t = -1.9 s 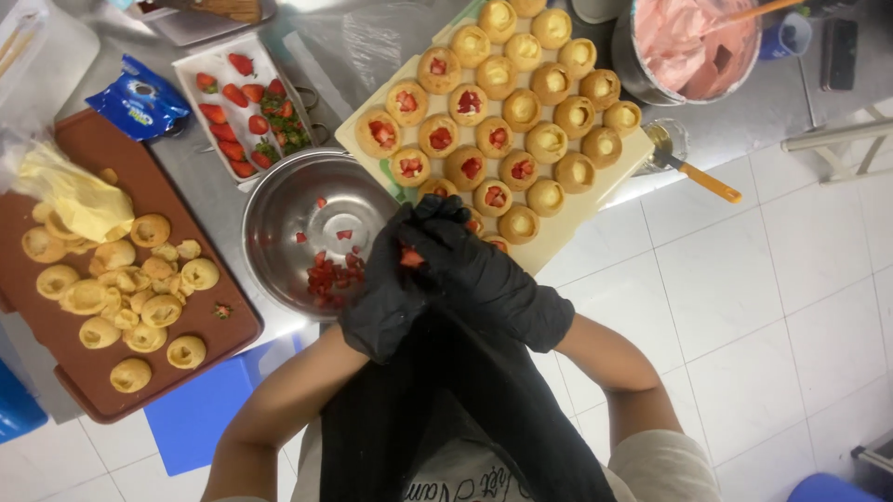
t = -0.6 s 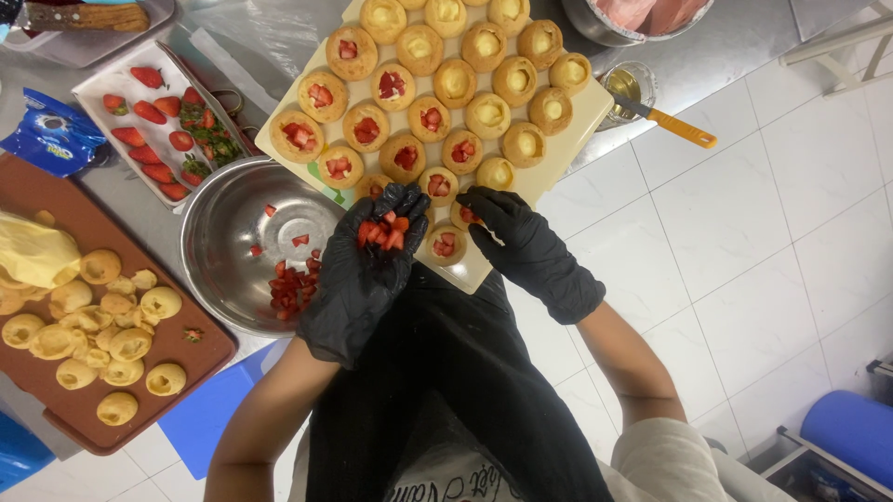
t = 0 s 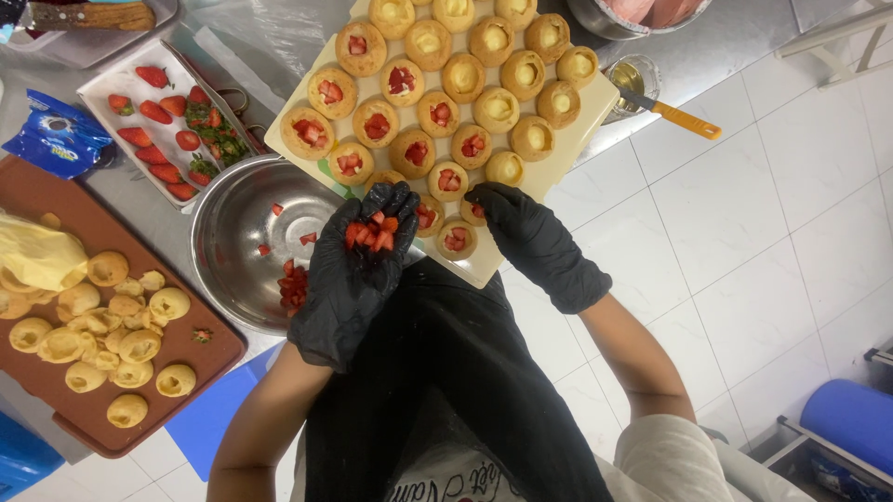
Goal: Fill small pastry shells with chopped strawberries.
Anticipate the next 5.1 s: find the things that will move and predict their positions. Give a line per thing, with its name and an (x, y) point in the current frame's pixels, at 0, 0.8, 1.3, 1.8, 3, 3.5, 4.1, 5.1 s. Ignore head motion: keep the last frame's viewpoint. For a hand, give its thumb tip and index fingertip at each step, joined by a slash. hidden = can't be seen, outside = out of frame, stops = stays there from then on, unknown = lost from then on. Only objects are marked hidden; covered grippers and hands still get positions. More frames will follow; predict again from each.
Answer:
handful of chopped strawberries: (371, 233) (365, 235) (447, 194) (472, 175) (458, 172) (432, 177) (423, 182) (453, 180)
left hand: (354, 205)/(382, 191) (347, 203)/(373, 192) (416, 162)/(452, 145) (446, 152)/(471, 139) (429, 151)/(455, 141) (400, 151)/(430, 143) (389, 159)/(417, 149) (437, 155)/(461, 140)
right hand: (489, 219)/(476, 195) (499, 209)/(492, 190) (506, 195)/(504, 161) (493, 188)/(490, 157) (499, 192)/(496, 158) (481, 185)/(481, 162) (496, 180)/(484, 161) (497, 181)/(491, 153)

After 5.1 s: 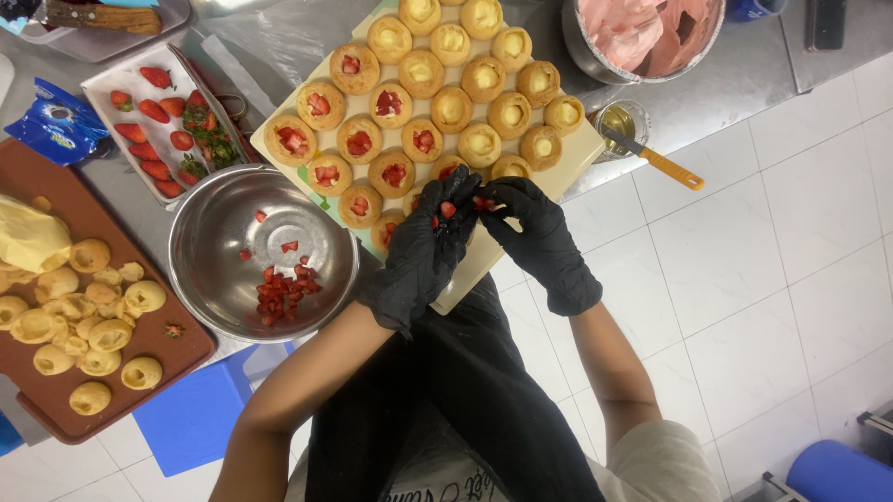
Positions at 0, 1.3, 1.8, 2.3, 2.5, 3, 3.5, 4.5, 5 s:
handful of chopped strawberries: (445, 212) (394, 214) (392, 216) (403, 209) (452, 196) hidden hidden hidden hidden
heap of chopped strawberries: (285, 293) (285, 293) (285, 293) (285, 293) (285, 293) (285, 293) (285, 293) (285, 293) (290, 313)
left hand: (431, 188)/(456, 174) (376, 188)/(407, 169) (373, 191)/(403, 172) (391, 186)/(416, 166) (443, 170)/(459, 148) (484, 137)/(518, 120) (476, 139)/(503, 110) (342, 290)/(334, 279) (303, 276)/(302, 265)
right hand: (487, 218)/(483, 191) (493, 216)/(493, 200) (488, 217)/(495, 198) (531, 180)/(530, 154) (521, 183)/(517, 160) (510, 191)/(515, 165) (521, 184)/(518, 167) (446, 260)/(433, 240) (307, 265)/(309, 258)

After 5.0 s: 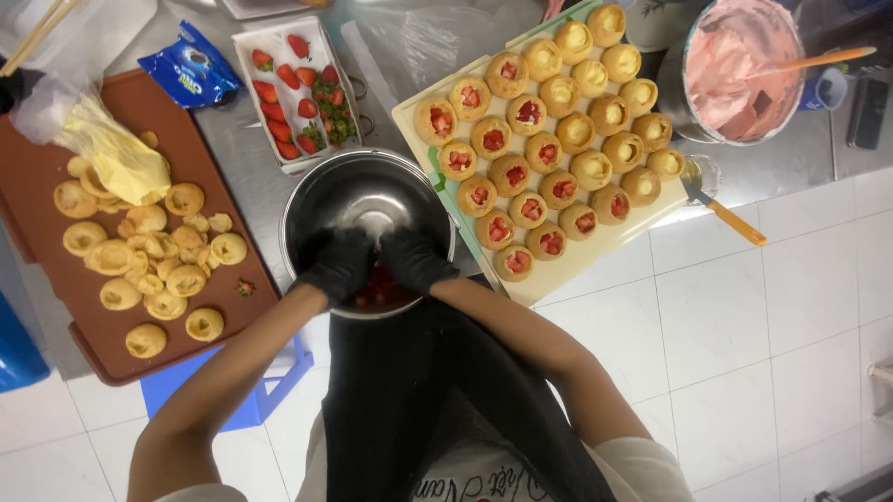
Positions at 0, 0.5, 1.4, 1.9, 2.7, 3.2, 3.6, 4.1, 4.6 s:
heap of chopped strawberries: (377, 289) (374, 290) (369, 293) (375, 287) (340, 257) (331, 253) (338, 261) (335, 262) (331, 263)
left hand: (372, 259)/(373, 249) (374, 276)/(378, 278) (372, 272)/(382, 279) (389, 249)/(401, 262) (335, 225)/(348, 235) (324, 218)/(327, 228) (329, 227)/(333, 238) stops
right hand: (382, 249)/(385, 243) (378, 281)/(373, 266) (390, 291)/(380, 271) (397, 262)/(386, 244) (384, 293)/(362, 278) (380, 305)/(367, 301) (381, 298)/(384, 294) (400, 302)/(386, 300) (395, 302)/(379, 299)

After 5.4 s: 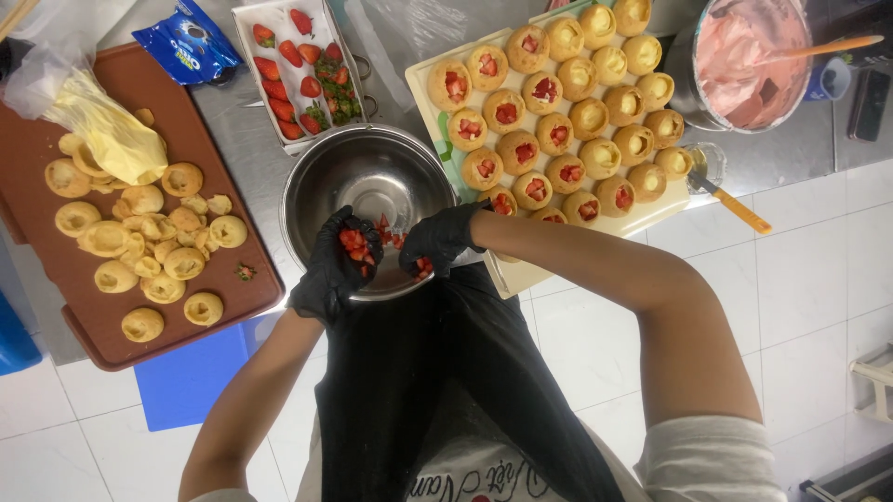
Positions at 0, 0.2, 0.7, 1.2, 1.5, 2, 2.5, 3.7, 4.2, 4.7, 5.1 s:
heap of chopped strawberries: (356, 247) (358, 248) (378, 249) (376, 240) (375, 240) (381, 241) (336, 278) (340, 241) (508, 178) (577, 152) (526, 166)
left hand: (348, 209)/(360, 220) (353, 211)/(364, 223) (374, 216)/(395, 222) (369, 208)/(381, 214) (366, 210)/(379, 212) (366, 213)/(378, 213) (311, 257)/(320, 261) (309, 223)/(327, 205) (482, 155)/(512, 150) (550, 133)/(577, 128) (499, 153)/(520, 142)
right hand: (446, 274)/(405, 266) (443, 275)/(419, 272) (396, 247)/(379, 234) (606, 165)/(606, 145) (614, 167)/(613, 142) (617, 173)/(614, 156) (585, 191)/(574, 177) (373, 277)/(351, 237) (519, 215)/(518, 169) (595, 183)/(596, 151) (587, 193)/(580, 168)

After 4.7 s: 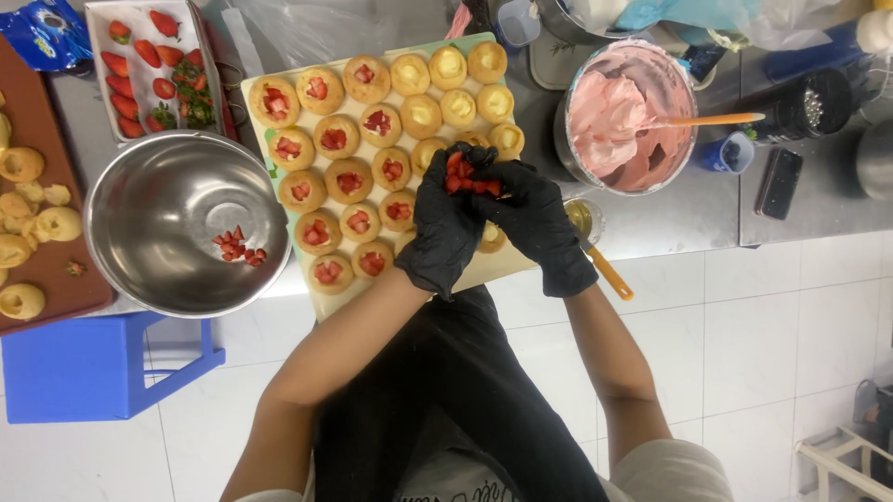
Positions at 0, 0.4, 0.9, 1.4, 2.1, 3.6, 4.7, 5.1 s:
heap of chopped strawberries: (463, 174) (416, 183) (323, 204) (256, 236) (235, 271) (248, 268) (442, 165) (431, 168)
left hand: (439, 153)/(463, 151) (391, 167)/(411, 159) (290, 185)/(305, 178) (219, 219)/(239, 213) (199, 262)/(210, 249) (220, 255)/(227, 247) (422, 153)/(438, 146) (412, 140)/(426, 140)
right hand: (475, 204)/(478, 175) (472, 214)/(464, 190) (481, 215)/(472, 193) (507, 228)/(493, 209) (477, 212)/(474, 176) (482, 201)/(476, 191) (441, 187)/(437, 147) (451, 180)/(446, 152)

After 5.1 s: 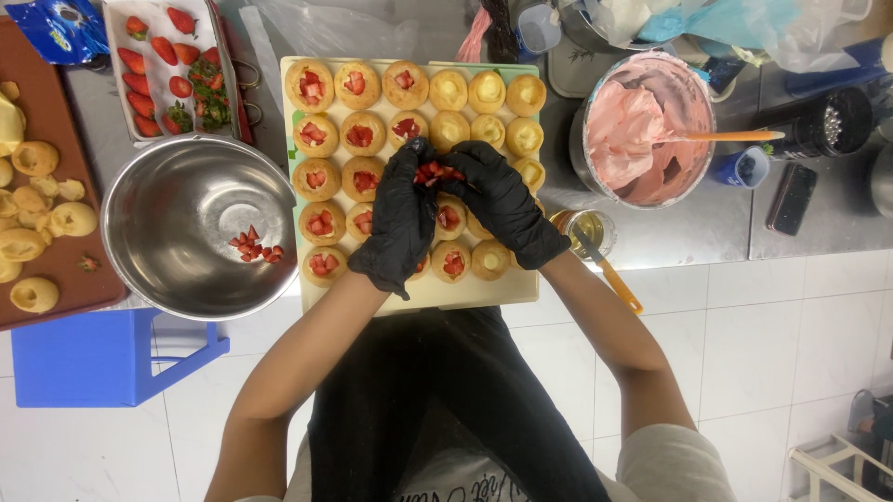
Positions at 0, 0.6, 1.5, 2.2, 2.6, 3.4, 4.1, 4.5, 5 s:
heap of chopped strawberries: (431, 174) (431, 185) (422, 189) (374, 188) (439, 186) (477, 177) hidden hidden hidden
left hand: (413, 146)/(427, 146) (407, 167)/(422, 162) (406, 169)/(417, 167) (353, 166)/(369, 152) (417, 164)/(439, 159) (441, 152)/(469, 144) (425, 153)/(447, 138) (202, 173)/(245, 132) (285, 266)/(277, 243)
right hand: (451, 187)/(446, 159) (452, 192)/(443, 161) (453, 188)/(441, 167) (448, 188)/(428, 166) (494, 163)/(487, 139) (492, 189)/(486, 162) (486, 190)/(478, 172) (495, 192)/(490, 178) (500, 201)/(492, 186)

